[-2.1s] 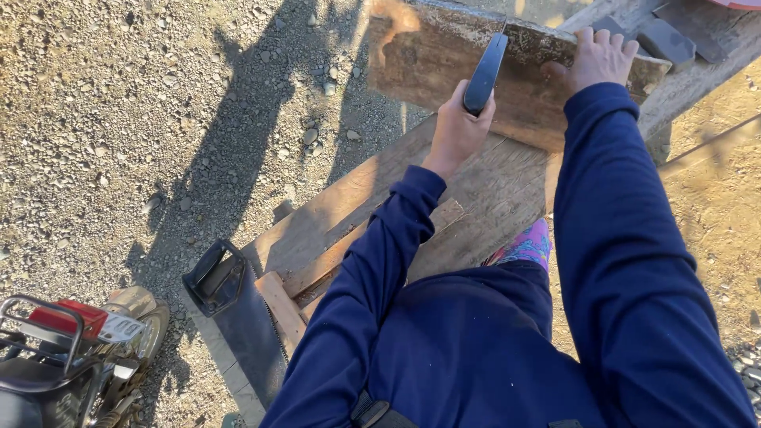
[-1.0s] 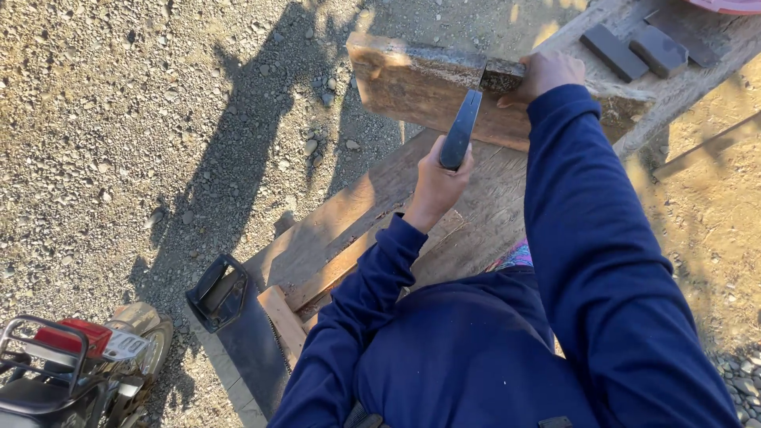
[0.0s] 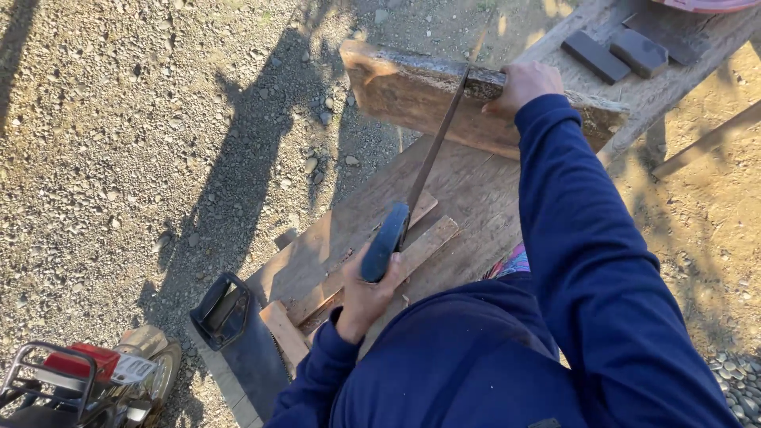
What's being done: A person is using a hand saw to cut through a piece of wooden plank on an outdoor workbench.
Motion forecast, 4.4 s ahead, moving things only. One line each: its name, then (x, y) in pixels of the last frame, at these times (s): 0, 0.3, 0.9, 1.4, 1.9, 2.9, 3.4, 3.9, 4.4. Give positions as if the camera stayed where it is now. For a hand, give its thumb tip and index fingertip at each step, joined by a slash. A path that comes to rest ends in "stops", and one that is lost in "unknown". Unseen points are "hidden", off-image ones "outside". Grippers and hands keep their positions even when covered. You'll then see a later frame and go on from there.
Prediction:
hand saw with blue handle: (415, 193) (428, 213) (420, 197) (417, 192) (412, 212) (437, 160) (436, 138) (426, 186) (434, 158)
wide weathered wooden plank: (476, 103) (476, 106) (472, 104) (475, 101) (477, 103) (477, 101) (461, 117) (469, 116) (458, 145)
left hand: (398, 254)/(393, 246) (419, 272)/(412, 274) (403, 269)/(399, 271) (400, 265)/(396, 264) (395, 280)/(392, 275) (436, 208)/(430, 204) (441, 170)/(436, 175) (408, 256)/(404, 256) (412, 241)/(408, 239)
right hand: (484, 109)/(507, 68) (490, 108)/(515, 77) (471, 109)/(494, 77) (472, 107)/(498, 80) (471, 108)/(495, 64) (479, 109)/(498, 77) (467, 130)/(482, 105) (469, 134)/(485, 109) (469, 170)/(472, 150)

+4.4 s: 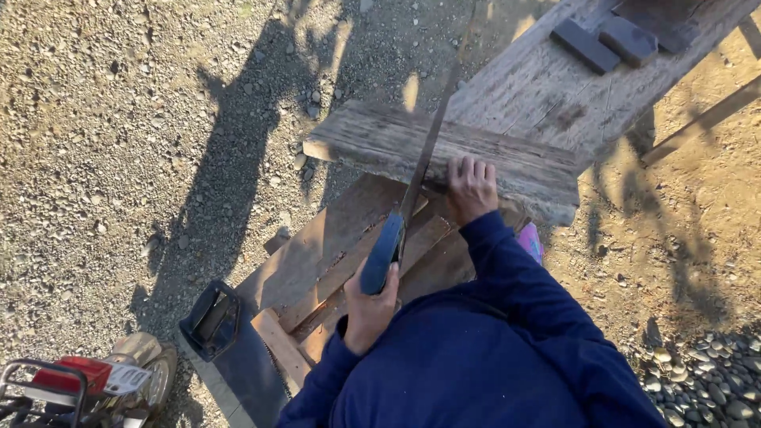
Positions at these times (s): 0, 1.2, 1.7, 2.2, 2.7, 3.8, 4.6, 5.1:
hand saw with blue handle: (416, 181) (425, 159) (412, 193) (407, 209) (424, 177) (408, 198) (415, 168) (397, 211)
left hand: (398, 269)/(394, 266) (408, 225)/(405, 222) (390, 270)/(386, 264) (382, 296)/(379, 291) (404, 241)/(400, 237) (390, 261)/(388, 255) (398, 229)/(397, 225) (375, 285)/(372, 284)

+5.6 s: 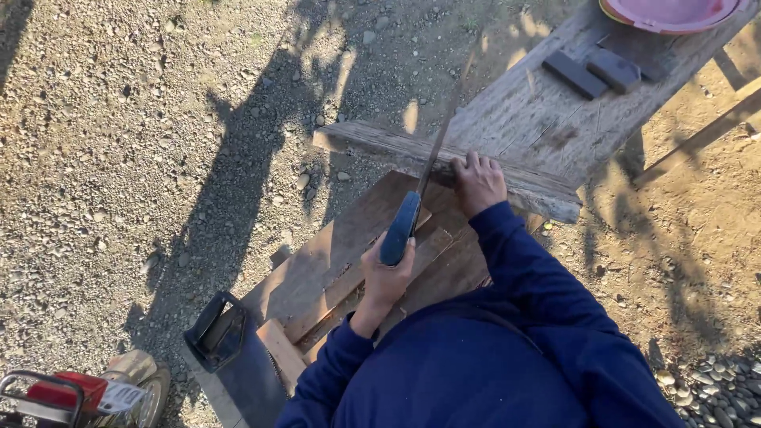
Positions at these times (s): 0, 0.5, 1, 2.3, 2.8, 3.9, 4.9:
hand saw with blue handle: (422, 182) (429, 160) (427, 145) (453, 88) (448, 92) (420, 188) (421, 184)
wide weathered wooden plank: (446, 165) (447, 164) (452, 159) (455, 149) (446, 158) (441, 143) (441, 146)
left hand: (411, 239)/(407, 237) (426, 217)/(420, 218) (433, 170)/(429, 175) (445, 115)/(439, 115) (440, 114)/(435, 123) (415, 243)/(402, 243) (409, 244)/(405, 250)
right hand: (460, 178)/(457, 163) (456, 179)/(464, 151) (555, 126)/(572, 115) (547, 117)/(561, 129) (531, 126)/(560, 136) (491, 167)/(515, 143) (490, 168)/(515, 142)

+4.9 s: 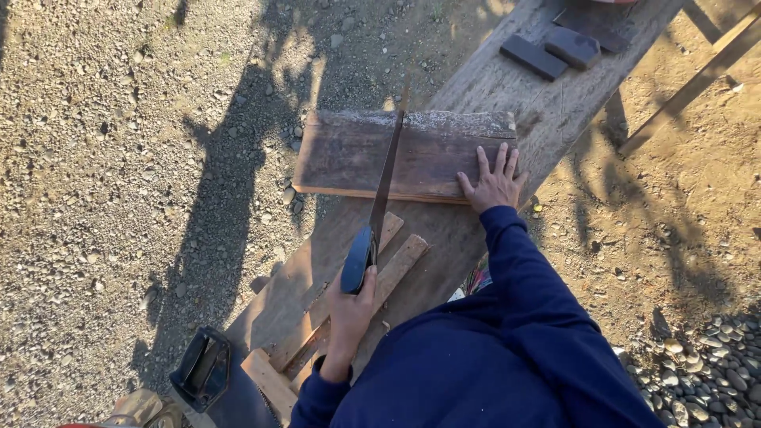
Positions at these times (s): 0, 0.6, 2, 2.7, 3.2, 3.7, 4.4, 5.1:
hand saw with blue handle: (380, 202) (393, 130) (379, 189) (374, 201) (385, 221) (374, 157) (376, 182) (381, 178)
left hand: (372, 265)/(371, 270) (391, 174)/(387, 172) (367, 241)/(373, 246) (363, 244)/(372, 242) (382, 284)/(382, 282) (374, 174)/(380, 183) (369, 208)/(376, 219) (373, 205)/(381, 208)

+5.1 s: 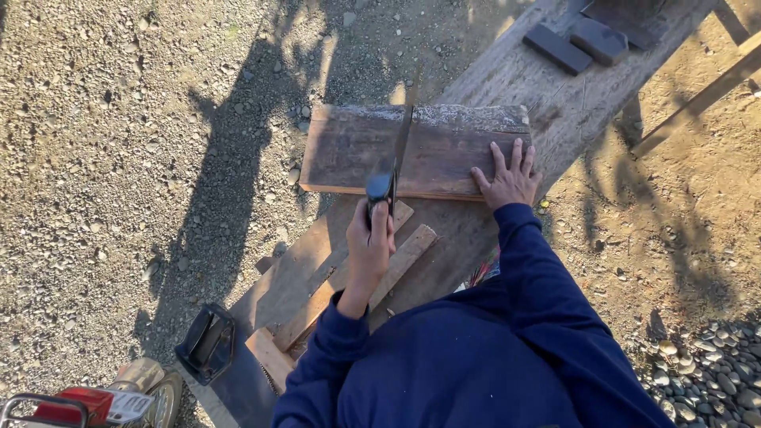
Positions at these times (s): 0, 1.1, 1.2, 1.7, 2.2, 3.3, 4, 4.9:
hand saw with blue handle: (391, 172) (382, 176) (386, 166) (378, 177) (390, 114) (392, 165) (379, 177) (393, 140)
left hand: (382, 201)/(390, 204) (377, 209)/(385, 220) (378, 191)/(387, 205) (373, 212)/(383, 215) (388, 137)/(395, 154) (393, 189)/(398, 192) (373, 206)/(383, 213) (389, 183)/(393, 185)

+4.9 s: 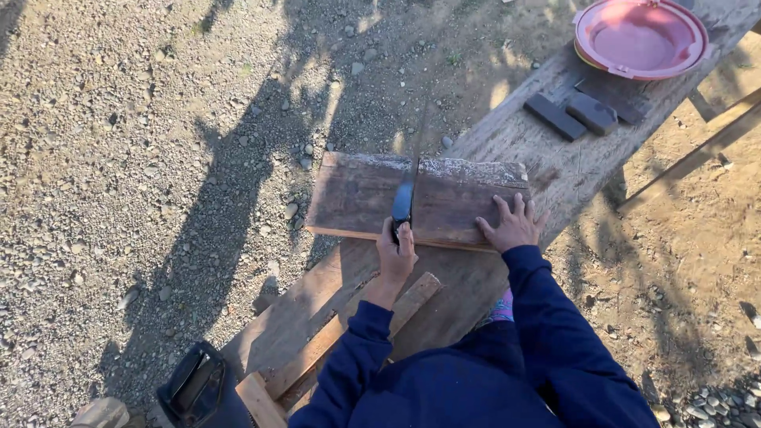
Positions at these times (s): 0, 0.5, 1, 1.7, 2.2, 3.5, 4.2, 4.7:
hand saw with blue handle: (411, 181) (418, 178) (421, 186) (410, 209) (417, 218) (422, 206) (427, 206) (397, 258)
wide weathered wooden plank: (420, 201) (433, 202) (424, 204) (433, 196) (446, 195) (445, 169) stops
left hand: (406, 221)/(409, 223) (408, 228)/(412, 230) (416, 236)/(408, 234) (418, 268)/(412, 266) (408, 276)/(400, 271) (413, 279)/(411, 278) (410, 283)/(405, 285) (375, 351)/(370, 340)
right hand: (477, 217)/(499, 194) (464, 167)/(478, 162) (461, 184)/(483, 175) (450, 176)/(479, 150) (468, 188)/(504, 163) (455, 175)/(472, 151) (464, 170)/(477, 154) (459, 175)/(474, 148)

